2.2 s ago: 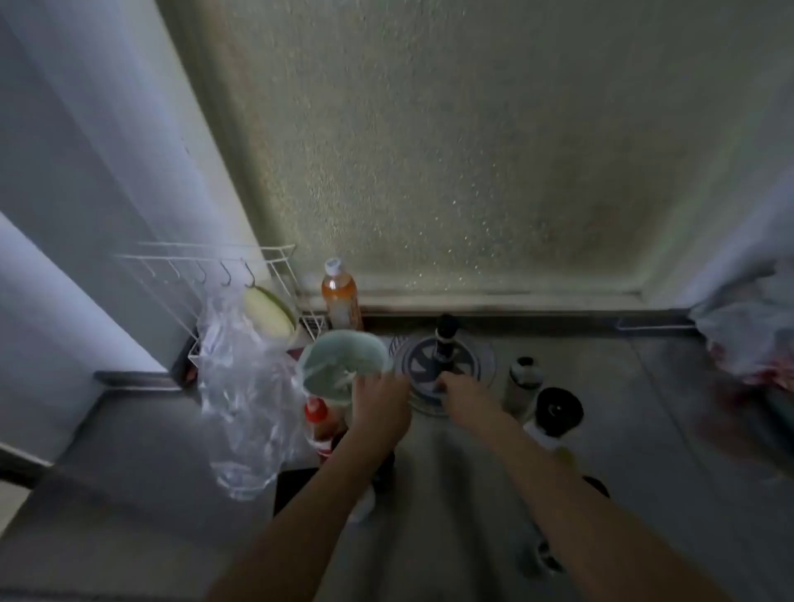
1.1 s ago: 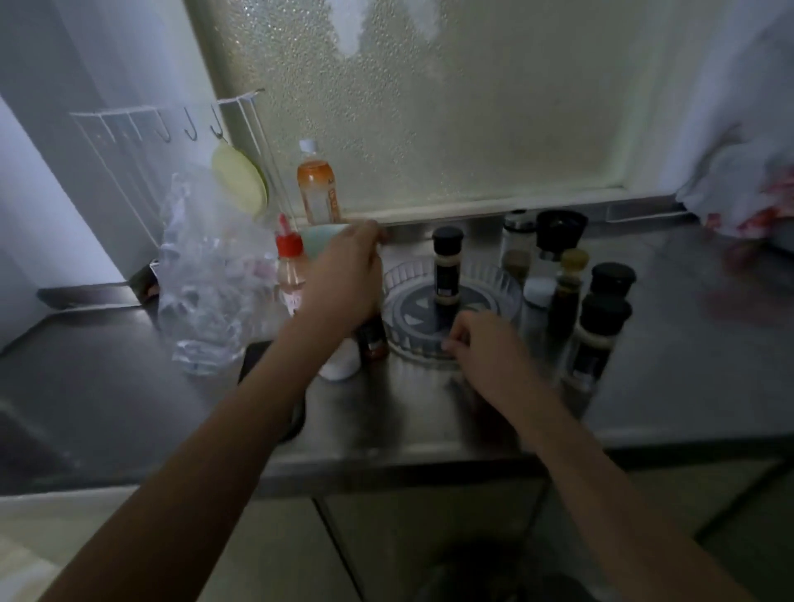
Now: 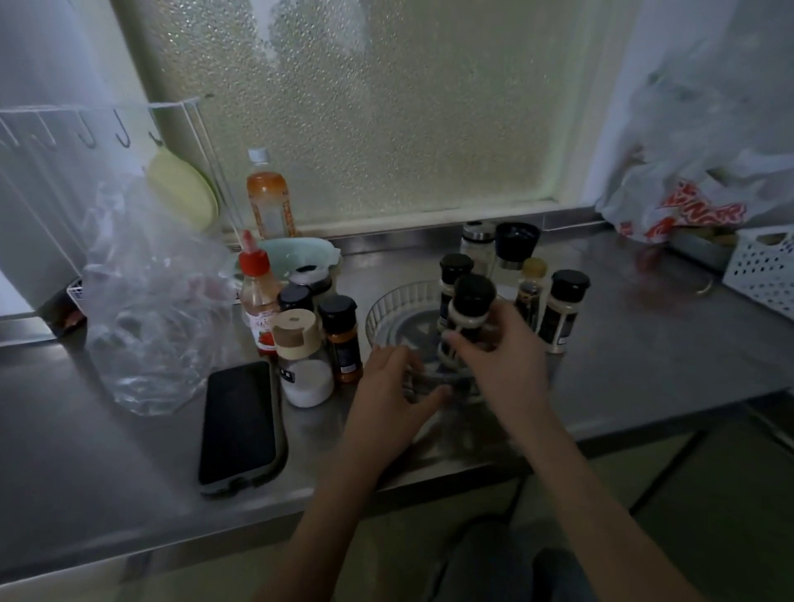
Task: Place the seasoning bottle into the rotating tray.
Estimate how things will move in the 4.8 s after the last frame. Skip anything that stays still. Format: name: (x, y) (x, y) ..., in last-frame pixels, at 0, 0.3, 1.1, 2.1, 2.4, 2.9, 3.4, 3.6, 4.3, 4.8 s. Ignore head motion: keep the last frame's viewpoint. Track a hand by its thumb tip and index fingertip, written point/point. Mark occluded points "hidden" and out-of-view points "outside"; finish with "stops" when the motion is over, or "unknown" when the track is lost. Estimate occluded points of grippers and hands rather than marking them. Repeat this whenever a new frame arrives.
clear round rotating tray: (428, 335) (429, 333) (434, 332) (441, 335) (437, 333) (437, 334) (442, 330) stops
black-capped pale seasoning bottle: (465, 323) (428, 329) (440, 263) stops
black-capped pale seasoning bottle: (561, 312) (561, 312) (463, 321) (413, 257) stops
small yellow-capped bottle: (528, 293) (528, 293) (528, 293) (532, 289) (531, 285) (407, 313) stops
black-topped glass salt grinder: (512, 257) (512, 257) (512, 257) (512, 257) (512, 257) (512, 257) (522, 257) (542, 253) (417, 315) (385, 273)
left hand: (448, 387)/(420, 377) (444, 381)/(418, 361) (430, 369)/(414, 352) (429, 370)/(417, 357) (424, 368)/(413, 353) (436, 375)/(413, 365) (425, 362)/(396, 338) (428, 366)/(403, 345) (430, 371)/(401, 354) (435, 374)/(409, 342)
right hand: (447, 331)/(468, 304) (433, 328)/(444, 304) (444, 333)/(460, 315) (518, 297)/(536, 284) (505, 292)/(517, 278) (508, 284)/(503, 281) (505, 270)/(530, 256) (518, 264)/(549, 242) (446, 294)/(439, 300) (468, 248)/(491, 237)

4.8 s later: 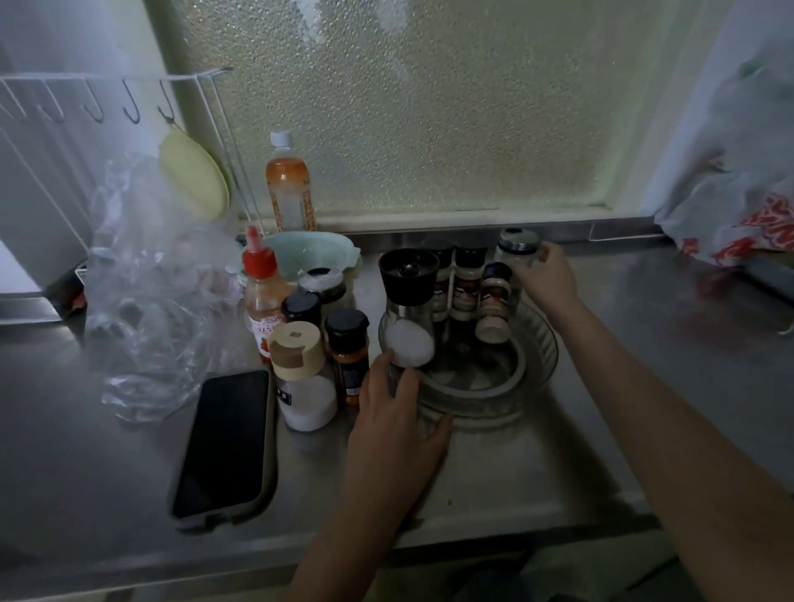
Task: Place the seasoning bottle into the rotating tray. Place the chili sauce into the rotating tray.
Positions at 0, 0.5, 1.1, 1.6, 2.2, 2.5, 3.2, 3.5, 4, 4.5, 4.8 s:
black-capped pale seasoning bottle: (494, 304) (494, 304) (494, 304) (518, 295) (535, 337) stops
steel-lidded shaker of brown spice: (515, 257) (558, 254) (423, 375) (440, 374) stops
beige-lidded salt jar: (303, 377) (303, 377) (303, 377) (303, 377) (294, 373) (298, 368) (490, 330) (506, 326) (609, 454) stops
black-capped orange spice bottle: (349, 354) (349, 354) (349, 354) (349, 354) (349, 354) (349, 354) (349, 354) (349, 354) (355, 353) (457, 353) (518, 445)
left hand: (453, 411)/(426, 368) (454, 410)/(427, 377) (460, 414)/(407, 360) (451, 406)/(411, 374) (337, 384)/(291, 366) (344, 374)/(284, 364) (502, 328)/(467, 301) (499, 333)/(466, 281) (380, 345)/(328, 317) (450, 316)/(429, 297) (381, 328)/(360, 296)
right hand: (505, 259)/(533, 248) (537, 253)/(578, 235) (432, 332)/(460, 318) (496, 297)/(526, 295) (521, 343)/(541, 313) (526, 363)/(529, 353) (497, 391)/(501, 405) (499, 393)/(505, 408) (479, 403)/(479, 405) (478, 422)/(459, 392) (510, 392)/(503, 382)

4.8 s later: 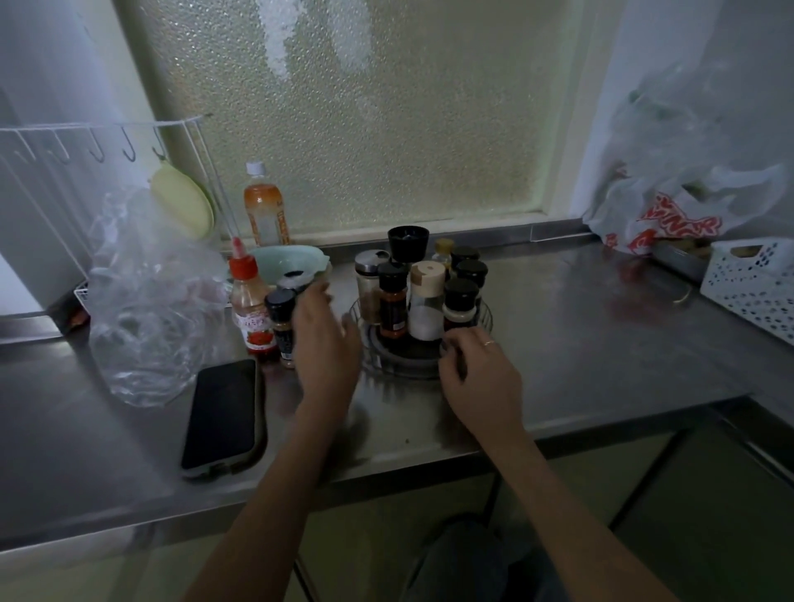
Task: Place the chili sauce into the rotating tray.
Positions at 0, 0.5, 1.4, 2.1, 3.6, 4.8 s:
black-capped brown spice bottle: (283, 325) (289, 320) (400, 313) stops
steel-lidded shaker of white seasoning: (296, 288) (296, 288) (299, 302) (324, 269) (412, 322) (412, 322)
red-capped chili sauce bottle: (252, 307) (252, 307) (252, 307) (252, 307) (292, 268) (359, 280)
left hand: (345, 311)/(327, 286) (307, 325)/(275, 323) (322, 303)/(260, 272) (340, 255)/(319, 261) (326, 279)/(290, 265) (384, 352)/(373, 344)
right hand: (449, 351)/(446, 346) (436, 361)/(445, 374) (471, 350)/(472, 345) (463, 357)/(460, 359) (460, 360)/(457, 360) (448, 372)/(434, 365)

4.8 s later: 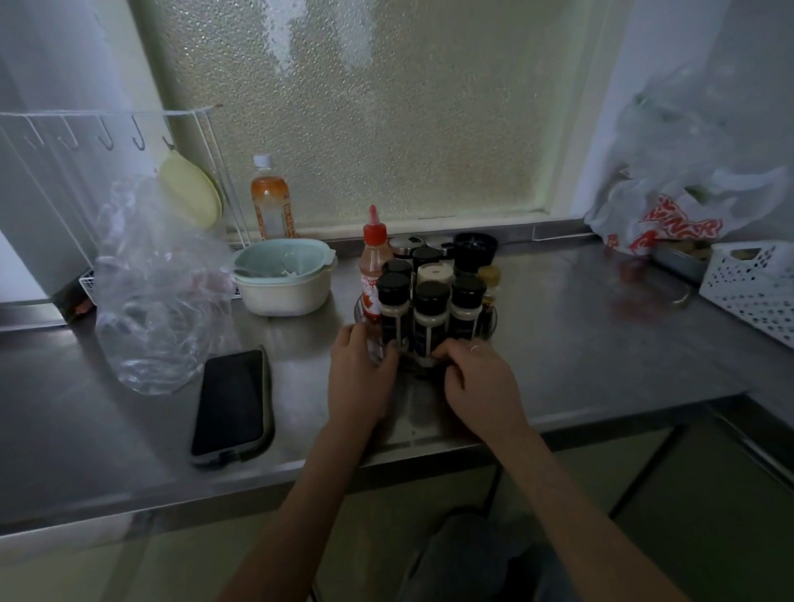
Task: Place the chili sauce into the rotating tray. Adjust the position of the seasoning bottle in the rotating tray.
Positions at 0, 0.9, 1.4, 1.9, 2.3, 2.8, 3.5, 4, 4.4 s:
black-topped glass salt grinder: (473, 254) (473, 254) (473, 254) (473, 254) (473, 254) (355, 255) (416, 230) stops
red-capped chili sauce bottle: (376, 273) (376, 273) (376, 273) (376, 273) (452, 275) (468, 286) (449, 317) (377, 298) (316, 291)
left hand: (391, 345)/(380, 337) (344, 301)/(347, 289) (366, 314)/(366, 299) (351, 308)/(351, 302) (368, 310)/(384, 283) (368, 311)/(382, 280) (342, 304)/(341, 286) (402, 323)/(363, 295) (344, 304)/(321, 292)
right hand: (454, 366)/(440, 359) (495, 346)/(482, 339) (490, 346)/(478, 339) (485, 342)/(480, 346) (458, 329)/(479, 299) (450, 333)/(472, 309) (475, 335)/(465, 334) (455, 286)/(446, 274) (435, 285)/(437, 271)

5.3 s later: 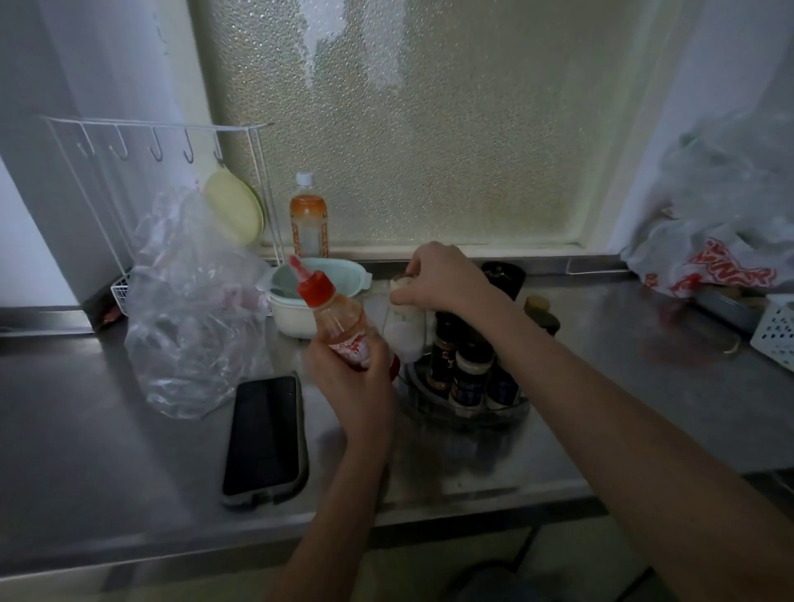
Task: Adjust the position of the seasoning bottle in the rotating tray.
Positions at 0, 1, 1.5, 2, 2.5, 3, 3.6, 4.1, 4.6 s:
black-capped pale seasoning bottle: (502, 382) (502, 382) (502, 382) (502, 382) (508, 360) (495, 353) (458, 356) (472, 353) (469, 358)
black-capped pale seasoning bottle: (541, 329) (541, 329) (541, 329) (541, 329) (541, 329) (541, 329) (523, 368) (499, 356) (495, 362)
small yellow-capped bottle: (536, 307) (536, 307) (536, 307) (536, 307) (536, 307) (536, 307) (536, 307) (536, 307) (546, 353)
beige-lidded salt jar: (404, 320) (424, 303) (434, 295) stops
black-capped brown spice bottle: (443, 354) (453, 318) (496, 307) (503, 316) stops
red-capped chili sauce bottle: (344, 325) (411, 319) (421, 322) (416, 331) stops
left hand: (375, 333)/(346, 329) (431, 342)/(404, 315) (441, 348)/(417, 321) (423, 351)/(391, 312) (457, 376)/(441, 370) (453, 385)/(446, 386) (466, 376)/(435, 368) (466, 389)/(445, 387) (463, 387)/(441, 400)
right hand: (388, 298)/(410, 286) (429, 320)/(432, 302) (478, 303)/(481, 286) (505, 286)/(505, 287) (472, 351)/(490, 314) (474, 327)/(476, 292) (518, 349)/(547, 330) (492, 370)/(503, 382) (516, 361)/(529, 357)

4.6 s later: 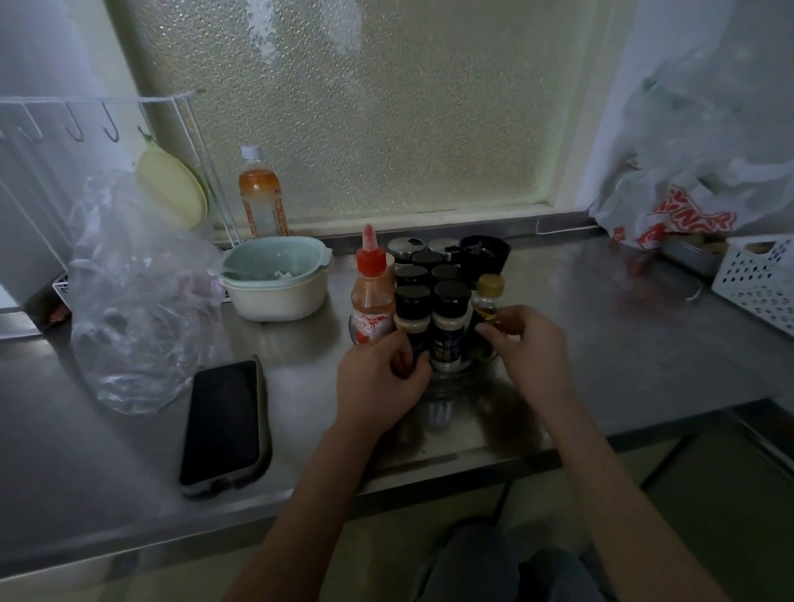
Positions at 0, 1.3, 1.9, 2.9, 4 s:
clear round rotating tray: (429, 348) (432, 353) (432, 351) (431, 351) (386, 265)
left hand: (423, 356)/(401, 370) (423, 356)/(399, 366) (427, 355)/(394, 365) (424, 355)/(407, 366) (401, 288)/(384, 289)
right hand: (478, 325)/(491, 320) (415, 259)/(411, 241) (405, 288)/(401, 255) (459, 363)/(467, 372) (420, 284)/(416, 285)

